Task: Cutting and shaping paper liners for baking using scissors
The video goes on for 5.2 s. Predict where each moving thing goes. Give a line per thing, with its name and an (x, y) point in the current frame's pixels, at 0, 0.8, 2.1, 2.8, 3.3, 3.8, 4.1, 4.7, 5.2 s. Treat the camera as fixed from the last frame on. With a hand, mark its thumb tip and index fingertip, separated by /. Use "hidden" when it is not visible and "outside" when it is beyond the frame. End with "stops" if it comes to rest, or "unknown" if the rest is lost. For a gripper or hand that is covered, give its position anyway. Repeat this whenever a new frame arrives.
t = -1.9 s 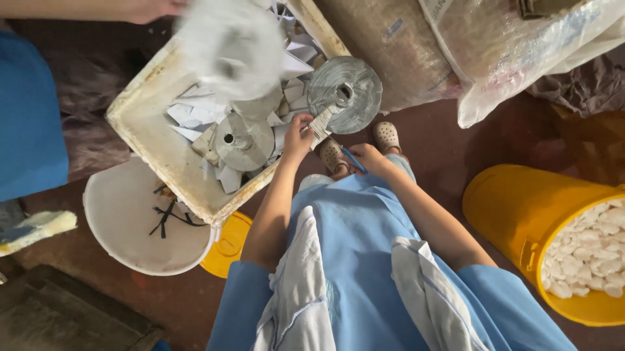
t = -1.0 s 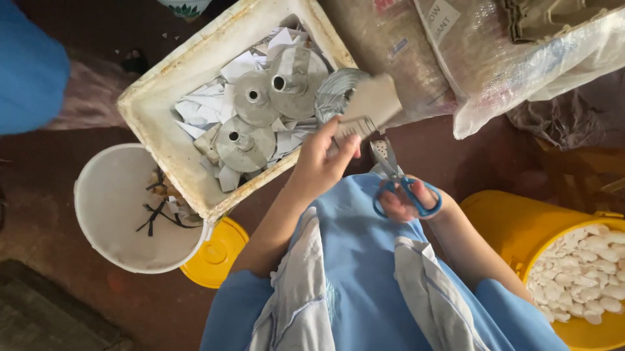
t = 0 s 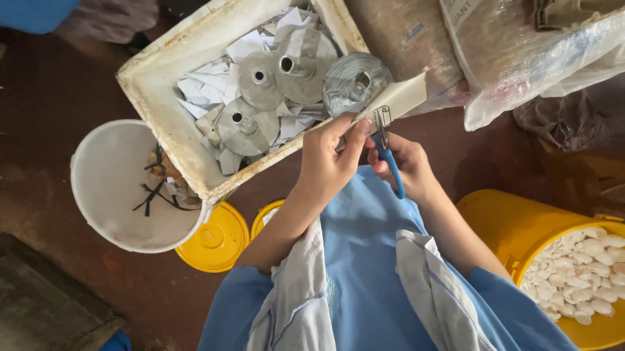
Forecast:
blue-handled scissors: (387, 156) (301, 153) outside stops
scalloped printed paper liner: (393, 103) (302, 115) (378, 95) (435, 66) (399, 79) (400, 100) (415, 99) (415, 122) (438, 120)
left hand: (369, 121)/(371, 141) (288, 131)/(293, 153) (382, 100)/(374, 105) (440, 90)/(440, 73) (366, 90)/(351, 83) (397, 104)/(387, 122) (385, 113)/(373, 124) (437, 132)/(407, 147) (408, 104)/(432, 99)
right hand: (370, 163)/(371, 157) (311, 156)/(321, 166) (402, 94)/(408, 74) (430, 85)/(443, 51) (450, 75)/(453, 81) (417, 114)/(435, 113) (466, 76)/(469, 86) (443, 127)/(433, 115) (460, 92)/(452, 96)

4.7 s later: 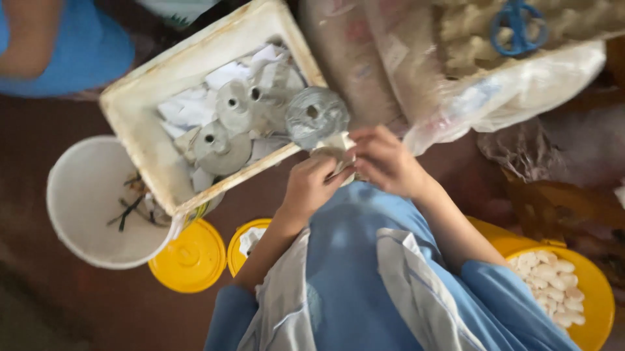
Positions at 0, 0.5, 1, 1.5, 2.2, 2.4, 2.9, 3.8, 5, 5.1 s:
scalloped printed paper liner: (335, 154) (353, 153) (340, 152) (319, 121) (328, 139) (327, 136) (327, 115) (318, 125) stops
left hand: (356, 163)/(331, 175) (324, 139)/(348, 136) (304, 131)/(309, 119) (286, 132)/(250, 86) (290, 160)/(288, 158) (290, 154)/(290, 155) (278, 133)/(281, 138) (276, 141)/(274, 132) (295, 137)/(289, 118) (296, 137)/(290, 119)
right hand: (353, 159)/(348, 148) (372, 130)/(367, 133) (371, 108)/(375, 97) (354, 127)/(368, 72) (372, 145)/(376, 153) (370, 139)/(371, 148) (370, 122)/(380, 119) (372, 122)/(368, 120) (347, 131)/(343, 105) (347, 132)/(344, 106)

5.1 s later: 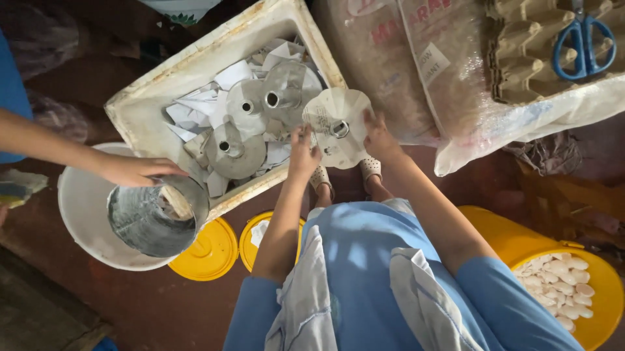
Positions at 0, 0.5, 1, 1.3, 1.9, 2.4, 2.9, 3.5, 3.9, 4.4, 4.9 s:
scalloped printed paper liner: (339, 128) (339, 127) (343, 124) (348, 126) (343, 126) (350, 129) (381, 112) (434, 97) (416, 77) (421, 58) (352, 25)
metal tube pan insert: (236, 149) (236, 149) (236, 149) (236, 149) (236, 149) (236, 149) (242, 153) (223, 154) (267, 45) (285, 11) (286, 13)
left hand: (317, 145)/(310, 125) (346, 153)/(326, 117) (308, 136)/(298, 130) (310, 137)/(308, 135) (311, 139)/(309, 136) (307, 146)/(304, 143) (234, 151)/(236, 156) (219, 159)/(221, 158) (250, 53)/(254, 56) (282, 6)/(282, 10) (274, 38)/(281, 37)
right hand: (369, 138)/(366, 110) (353, 151)/(349, 112) (376, 120)/(381, 110) (396, 129)/(390, 118) (379, 118)/(380, 118) (393, 121)/(395, 117) (432, 114)/(434, 116) (486, 106)/(492, 108) (466, 90)/(472, 97) (465, 69)/(468, 69) (389, 7)/(393, 5)

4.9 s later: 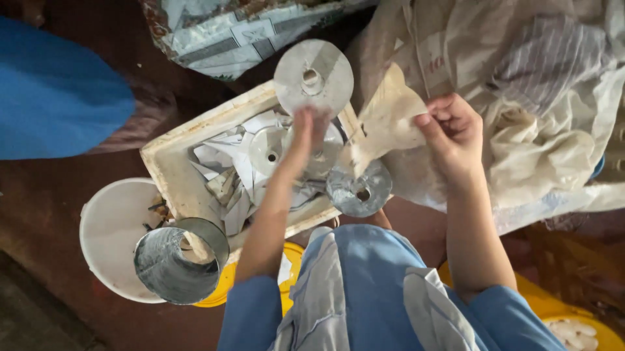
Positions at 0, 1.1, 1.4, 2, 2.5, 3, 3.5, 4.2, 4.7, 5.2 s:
scalloped printed paper liner: (387, 119) (312, 72) (314, 77) (316, 80) (317, 78) (315, 70) (311, 176) (233, 203) (244, 179) (258, 171)
left hand: (307, 107)/(311, 102) (284, 97)/(272, 61) (290, 98)/(280, 66) (296, 102)/(282, 68) (300, 95)/(287, 63) (289, 90)/(276, 46) (295, 211)/(273, 188) (242, 232)/(209, 226) (257, 194)/(236, 196) (276, 189)/(253, 190)
right hand: (422, 110)/(426, 107) (348, 73)/(343, 39) (348, 79)/(343, 50) (345, 76)/(342, 52) (346, 80)/(339, 48) (357, 68)/(341, 25) (343, 148)/(319, 125) (261, 172)/(223, 153) (259, 162)/(234, 156) (255, 154)/(251, 148)

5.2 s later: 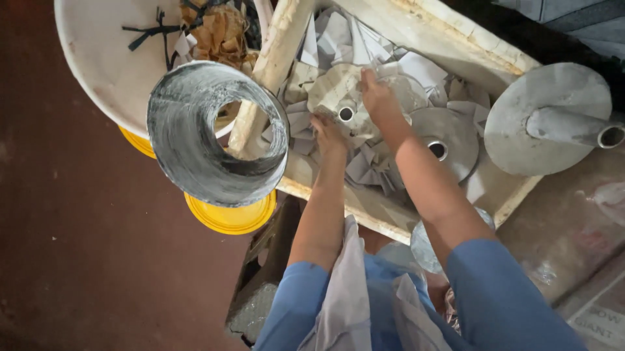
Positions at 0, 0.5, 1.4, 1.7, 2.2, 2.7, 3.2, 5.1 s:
scalloped printed paper liner: (344, 103) (344, 107) (345, 146) (331, 255) (209, 273) (195, 274) hidden hidden
small metal tube pan insert: (346, 111) (346, 111) (360, 136) (337, 243) (207, 267) (195, 274) hidden hidden
left hand: (337, 136)/(314, 112) (337, 143)/(305, 123) (299, 304)/(287, 286) (307, 299)/(294, 284) (293, 323)/(278, 316) (276, 298)/(272, 287) (351, 250)/(365, 241) (318, 95)/(315, 75)
right hand: (363, 84)/(366, 74) (381, 81)/(373, 67) (373, 131)/(376, 138) (359, 237)/(363, 232) (216, 262)/(219, 259) (280, 247)/(271, 244) outside unknown

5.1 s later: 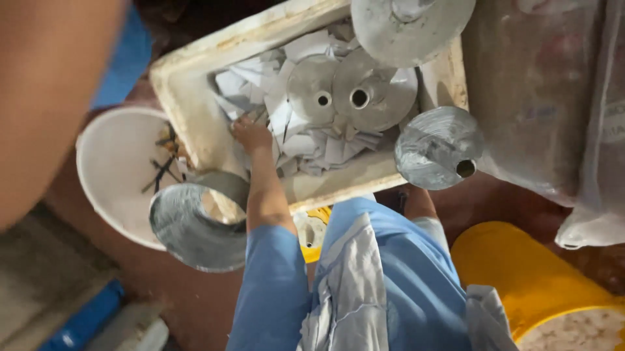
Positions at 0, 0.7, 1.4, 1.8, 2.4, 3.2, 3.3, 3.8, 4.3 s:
blue-handled scissors: hidden hidden (602, 343) outside outside outside outside outside outside
folded beige paper piece: (244, 121) (266, 126) (495, 269) (586, 313) (598, 329) (613, 349) (616, 349) outside (571, 342)
left hand: (256, 127)/(244, 117) (261, 133)/(266, 137) (482, 266)/(490, 249) (589, 273)/outside outside outside outside outside outside

